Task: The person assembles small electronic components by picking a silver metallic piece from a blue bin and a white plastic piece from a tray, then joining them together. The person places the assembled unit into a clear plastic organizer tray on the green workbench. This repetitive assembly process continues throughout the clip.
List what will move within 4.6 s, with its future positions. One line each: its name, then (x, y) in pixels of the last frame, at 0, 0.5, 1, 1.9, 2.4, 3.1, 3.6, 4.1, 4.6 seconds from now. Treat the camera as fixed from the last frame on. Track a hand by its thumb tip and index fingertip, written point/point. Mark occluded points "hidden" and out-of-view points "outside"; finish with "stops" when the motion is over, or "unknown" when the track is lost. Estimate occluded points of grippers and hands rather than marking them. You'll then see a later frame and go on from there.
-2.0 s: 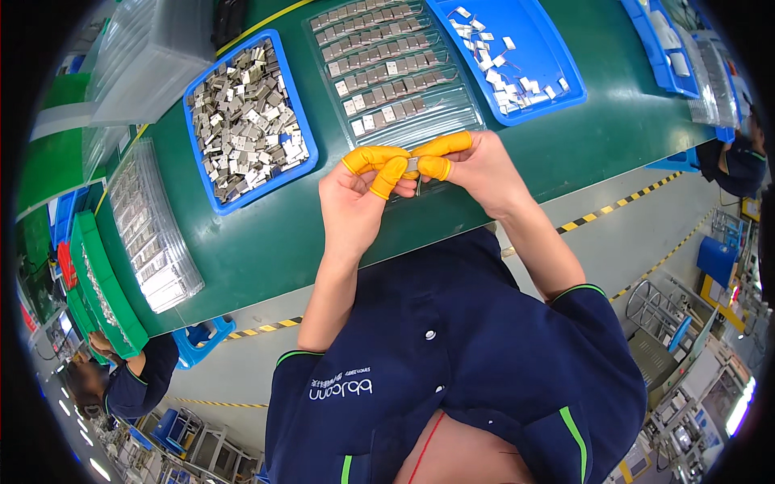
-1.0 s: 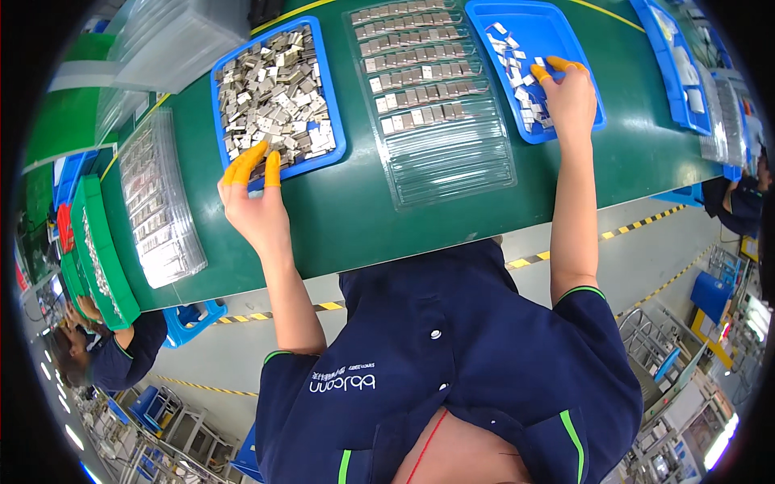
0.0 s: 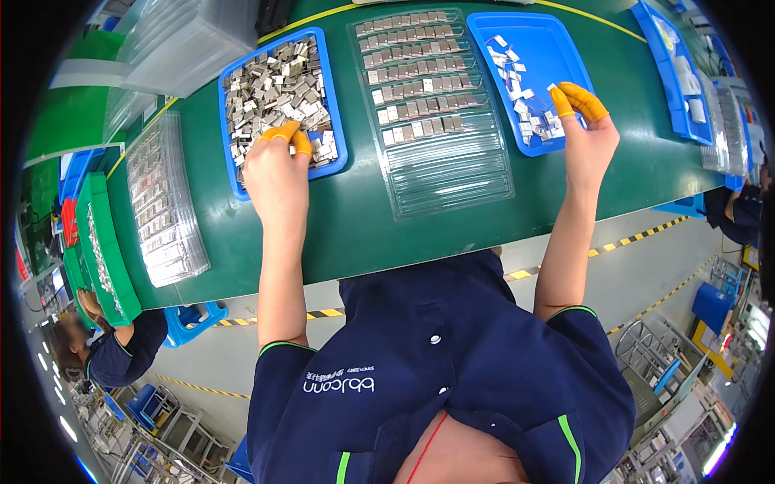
silver metal shell: (292, 149) (346, 131) (387, 152) (403, 162) (409, 173) (426, 178) (471, 122) (467, 122) (464, 121)
white plastic piece with wires: (552, 88) (443, 128) (399, 156) (413, 161) (422, 171) hidden hidden hidden hidden
left hand: (298, 143)/(287, 135) (340, 145)/(334, 126) (379, 165)/(376, 154) (393, 178)/(385, 156) (400, 184)/(399, 162) (415, 190)/(416, 168) (396, 172)/(391, 153) (364, 185)/(358, 171) (339, 178)/(333, 164)
right hand: (557, 95)/(564, 86) (452, 136)/(452, 117) (413, 164)/(410, 145) (427, 172)/(426, 153) (441, 177)/(436, 158) (435, 186)/(428, 168) (482, 128)/(483, 114) (485, 130)/(482, 118) (481, 133)/(480, 120)

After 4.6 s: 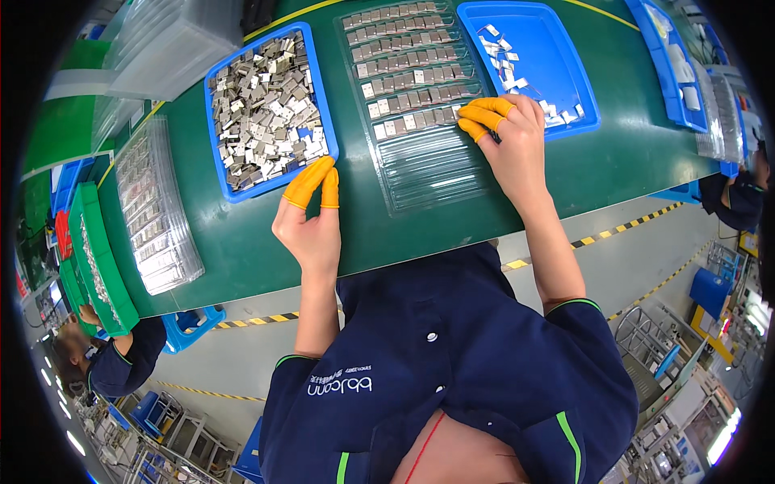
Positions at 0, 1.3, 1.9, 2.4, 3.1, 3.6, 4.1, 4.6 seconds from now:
silver metal shell: hidden (357, 140) (436, 165) (454, 201) (494, 122) (465, 140) (485, 169) (472, 132)
white plastic piece with wires: hidden (487, 115) (444, 162) hidden hidden hidden hidden hidden
left hand: (331, 176)/(323, 162) (350, 152)/(343, 133) (421, 176)/(418, 158) (435, 206)/(436, 192) (446, 158)/(445, 127) (451, 148)/(452, 132) (469, 173)/(472, 152) (462, 128)/(453, 109)
right hand: (474, 124)/(473, 112) (499, 125)/(506, 109) (460, 167)/(458, 147) (461, 207)/(453, 186) (501, 137)/(505, 120) (481, 151)/(499, 126) (499, 181)/(487, 170) (485, 147)/(492, 127)

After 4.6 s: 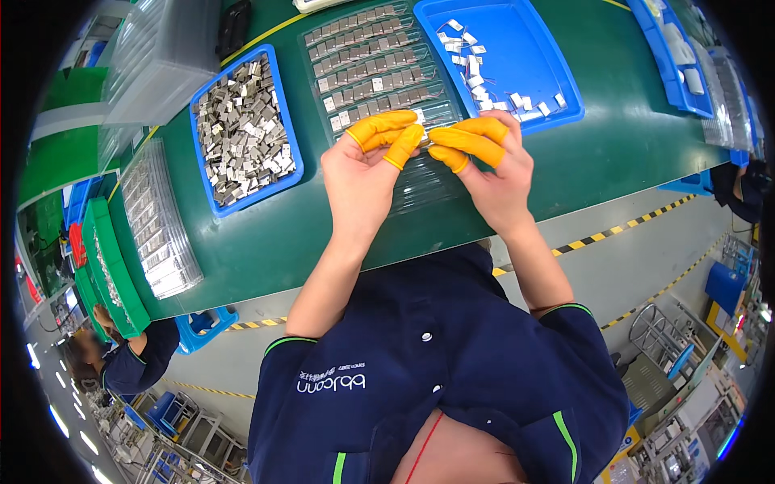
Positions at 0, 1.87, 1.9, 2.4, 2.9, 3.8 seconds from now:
silver metal shell: (425, 137) (385, 122) (383, 123) (385, 125) (408, 106) (408, 106)
left hand: (415, 133)/(408, 114) (410, 176)/(384, 135) (410, 176)/(383, 135) (413, 179)/(388, 137) (418, 212)/(425, 182) (266, 166)/(247, 159)
right hand: (444, 150)/(447, 129) (439, 143)/(418, 122) (432, 148)/(412, 127) (434, 144)/(414, 120) (489, 77)/(491, 61) (507, 92)/(502, 67)

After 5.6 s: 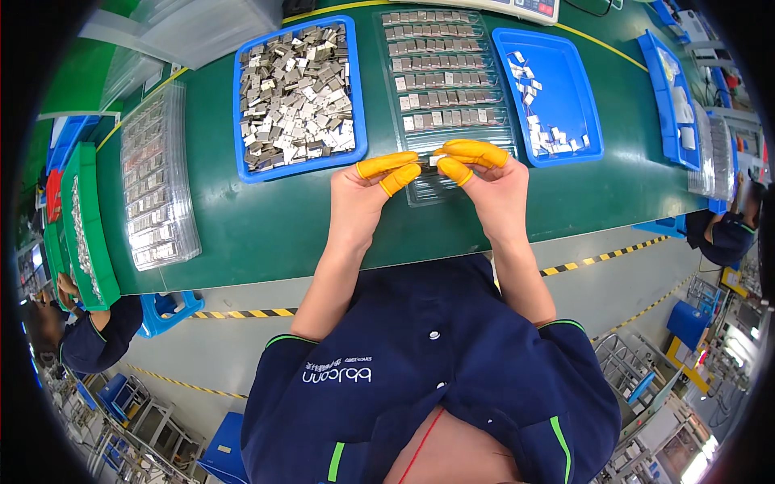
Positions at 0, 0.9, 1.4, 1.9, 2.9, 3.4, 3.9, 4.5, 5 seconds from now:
silver metal shell: hidden (435, 185) (412, 148) stops
silver metal shell: hidden hidden hidden hidden hidden (318, 119) (295, 111) (388, 130) (406, 142)
white plastic piece with wires: hidden hidden hidden hidden (532, 87) (545, 106) (492, 120) (409, 144) (417, 148)
right hand: (444, 165)/(447, 146) (436, 196)/(436, 171) (429, 152)/(428, 141) (439, 154)/(441, 140) (540, 106)/(544, 97) (550, 117)/(554, 101) (500, 133)/(503, 113) (419, 158)/(420, 133) (430, 163)/(431, 137)

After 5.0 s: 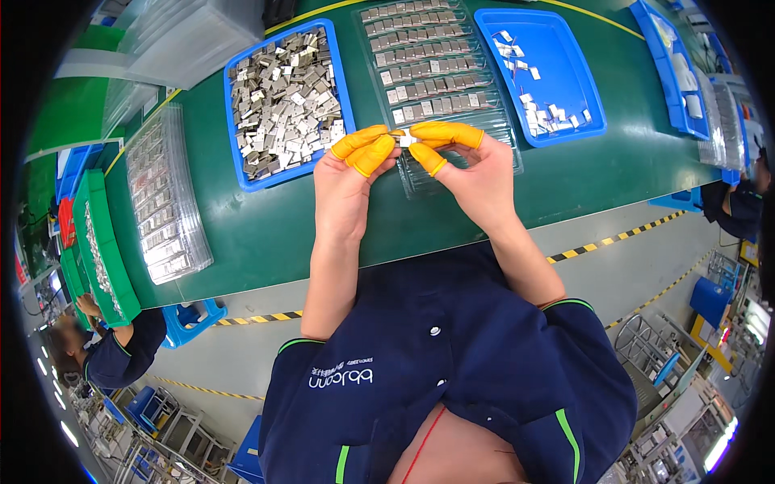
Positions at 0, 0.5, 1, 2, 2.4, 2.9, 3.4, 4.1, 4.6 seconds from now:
silver metal shell: (396, 136) (422, 167) (423, 128) (414, 134) stops
silver metal shell: hidden hidden hidden hidden (311, 126) (327, 126) (339, 127) (381, 140) (409, 155)
white plastic piece with wires: hidden hidden hidden hidden hidden hidden (529, 74) (440, 181) (428, 159)
left hand: (381, 145)/(382, 129) (406, 167)/(409, 148) (372, 146)/(383, 130) (320, 137)/(302, 132) (314, 133)/(304, 127) (327, 139)/(316, 123) (336, 145)/(330, 124) (370, 151)/(371, 131) (393, 162)/(394, 144)
right hand: (421, 154)/(419, 128) (425, 172)/(421, 152) (439, 140)/(441, 126) (530, 77)/(530, 61) (523, 74)/(528, 59) (534, 81)/(535, 66) (539, 83)/(541, 70) (451, 181)/(443, 161) (442, 156)/(432, 134)

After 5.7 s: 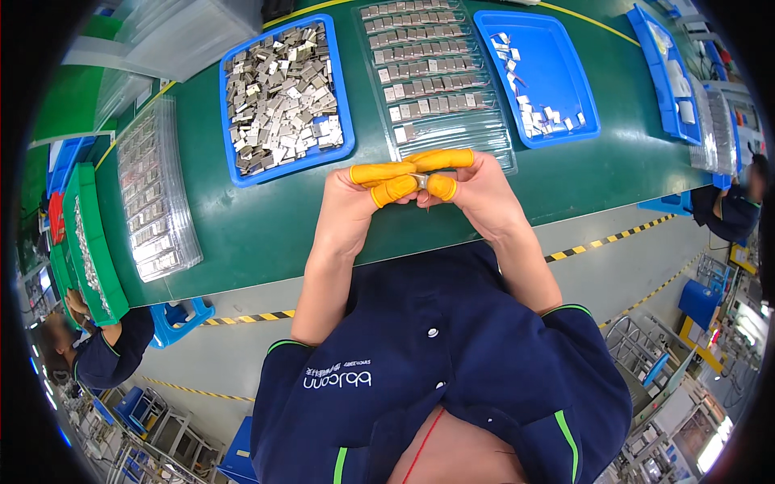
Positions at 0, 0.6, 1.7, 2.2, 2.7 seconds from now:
silver metal shell: (420, 180) (409, 147) (430, 129) (420, 131) (420, 130)
left hand: (404, 180)/(408, 165) (397, 160)/(390, 143) (395, 174)/(392, 153) (344, 176)/(343, 157) (305, 146)/(294, 126)
right hand: (426, 180)/(414, 161) (418, 163)/(413, 140) (442, 145)/(444, 130) (433, 142)/(432, 128) (523, 78)/(522, 63)

